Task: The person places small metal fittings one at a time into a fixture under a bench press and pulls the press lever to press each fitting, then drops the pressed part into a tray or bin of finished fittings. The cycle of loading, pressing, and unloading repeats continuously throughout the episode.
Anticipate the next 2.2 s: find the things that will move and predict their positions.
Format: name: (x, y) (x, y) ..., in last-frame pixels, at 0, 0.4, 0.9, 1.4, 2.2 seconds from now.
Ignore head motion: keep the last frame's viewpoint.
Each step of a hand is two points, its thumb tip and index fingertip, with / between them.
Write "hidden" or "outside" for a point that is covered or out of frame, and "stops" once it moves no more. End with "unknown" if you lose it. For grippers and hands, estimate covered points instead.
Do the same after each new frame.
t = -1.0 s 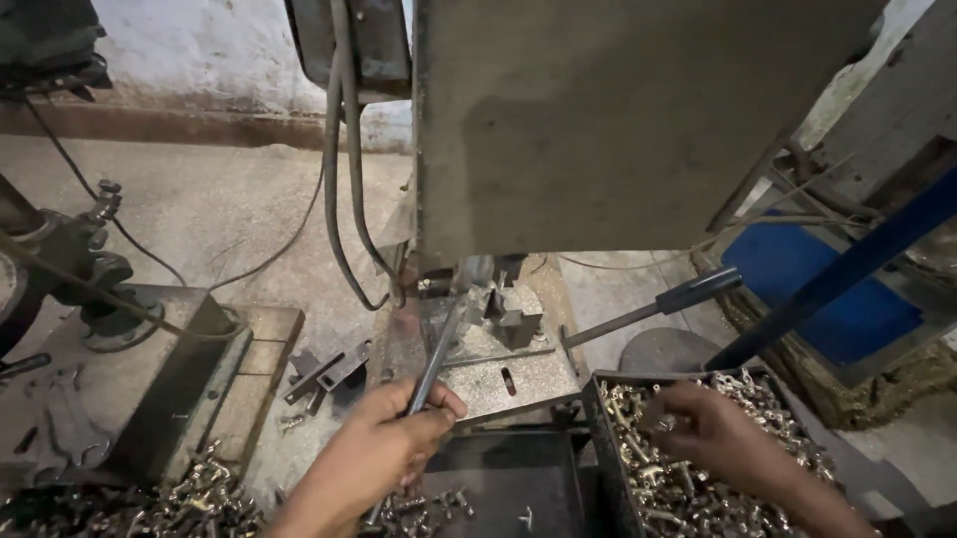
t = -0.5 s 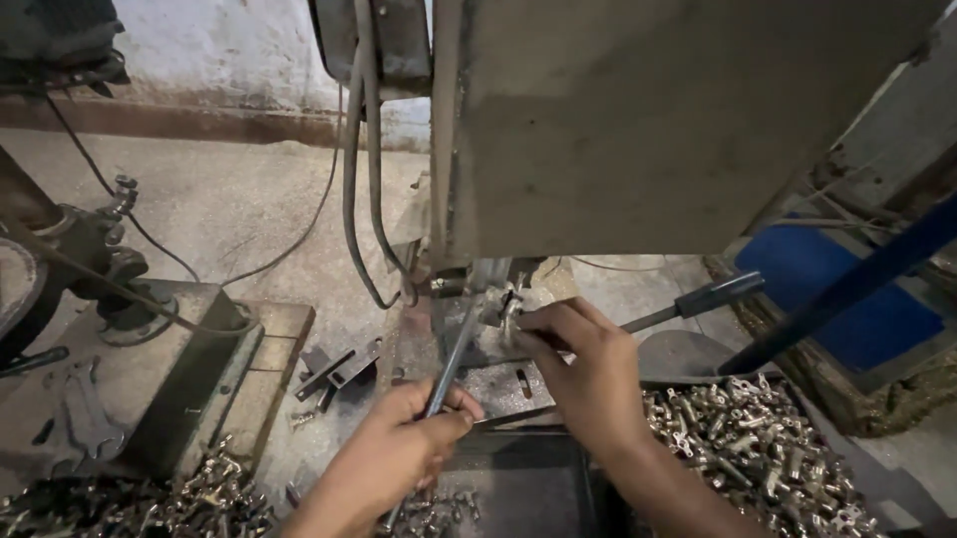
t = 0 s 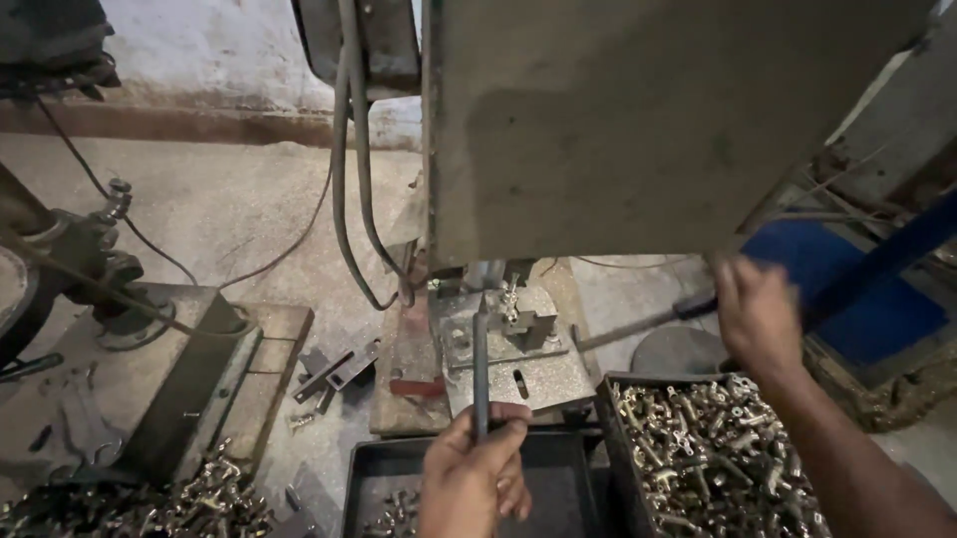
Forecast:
steel clamp lever rod: (481, 386) (484, 386) (470, 391) (440, 380) (443, 380)
press lever with dark grip: (676, 312) (676, 340) (678, 317) stops
small brass fitting: hidden hidden hidden (663, 521) (507, 311)
left hand: (519, 428)/(526, 421) (523, 429)/(529, 422) (505, 437)/(509, 433) (458, 437)/(470, 431) (465, 427)/(468, 428)
right hand: (718, 265)/(723, 260) (718, 313)/(703, 323) (710, 423)/(706, 417) (683, 530)/(669, 512) (513, 361)/(524, 347)

